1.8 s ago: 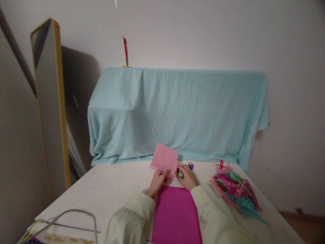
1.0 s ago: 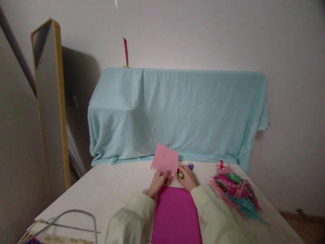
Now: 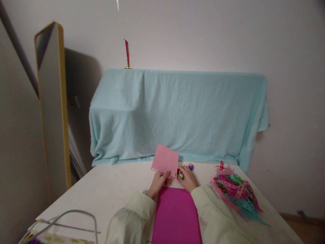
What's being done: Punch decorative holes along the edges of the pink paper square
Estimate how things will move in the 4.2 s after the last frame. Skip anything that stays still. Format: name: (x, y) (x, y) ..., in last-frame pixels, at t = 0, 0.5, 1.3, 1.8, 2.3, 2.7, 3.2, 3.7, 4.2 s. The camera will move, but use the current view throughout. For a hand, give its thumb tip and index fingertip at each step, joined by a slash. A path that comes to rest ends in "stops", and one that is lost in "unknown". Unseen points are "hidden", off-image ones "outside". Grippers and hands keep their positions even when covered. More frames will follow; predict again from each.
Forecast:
pink paper square: (166, 161) (161, 157) (148, 157) (142, 159) (142, 158) (153, 157) (159, 159) stops
purple craft punch: hidden hidden (167, 171) (167, 171) (167, 172) (180, 162) (181, 166) (180, 167) (184, 166)
left hand: (170, 171)/(170, 179) (164, 167)/(164, 177) (155, 165)/(157, 176) (153, 165)/(156, 175) (154, 164)/(157, 175) (158, 163)/(164, 174) (167, 167)/(170, 177) (167, 168)/(165, 182) (167, 169)/(165, 181)
right hand: (179, 176)/(176, 168) (179, 175)/(177, 164) (178, 175)/(176, 165) (173, 176)/(170, 165) (167, 174)/(164, 168) (179, 165)/(179, 158) (182, 166)/(182, 159) (179, 169)/(179, 165) (181, 168)/(183, 164)

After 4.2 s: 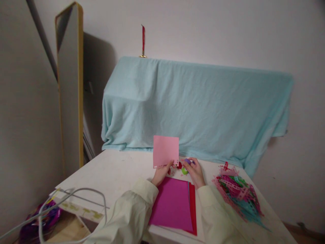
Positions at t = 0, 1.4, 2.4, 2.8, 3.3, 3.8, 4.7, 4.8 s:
pink paper square: (166, 151) (168, 154) (170, 155) stops
purple craft punch: (188, 161) (183, 167) (181, 168) (181, 169) (182, 168) stops
left hand: (172, 161)/(169, 173) (176, 166)/(176, 175) (177, 168)/(177, 176) (178, 169)/(177, 178) stops
right hand: (186, 163)/(188, 159) (184, 162)/(184, 168) (181, 164)/(182, 169) (181, 165)/(180, 168) (182, 164)/(182, 169) stops

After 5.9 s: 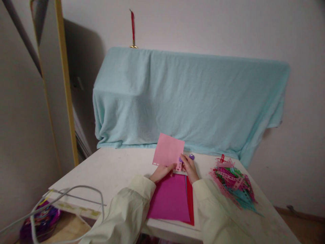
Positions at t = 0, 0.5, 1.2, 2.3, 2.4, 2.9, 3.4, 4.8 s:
right hand: (182, 157)/(180, 160) (181, 157)/(181, 161) (182, 156)/(181, 159) (182, 156)/(181, 160) (183, 156)/(182, 160) (188, 154)/(186, 160) (187, 155)/(186, 157) (180, 159)/(179, 160)

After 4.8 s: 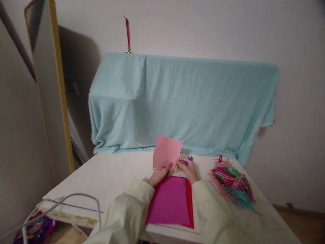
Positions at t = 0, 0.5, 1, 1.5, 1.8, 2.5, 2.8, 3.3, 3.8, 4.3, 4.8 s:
left hand: (171, 163)/(169, 176) (172, 164)/(169, 176) (173, 164)/(170, 177) (171, 163)/(169, 175) (171, 162)/(169, 174) (173, 164)/(171, 174) (171, 162)/(171, 169) (171, 162)/(171, 167) (172, 162)/(172, 168) stops

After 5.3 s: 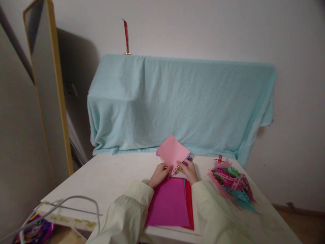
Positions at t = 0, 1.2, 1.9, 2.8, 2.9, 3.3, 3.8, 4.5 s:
right hand: (178, 162)/(179, 164) (178, 162)/(178, 164) (178, 161)/(178, 163) (179, 161)/(179, 164) (180, 160)/(179, 162) (180, 160)/(179, 162) (181, 159)/(180, 162) (183, 158)/(181, 162)

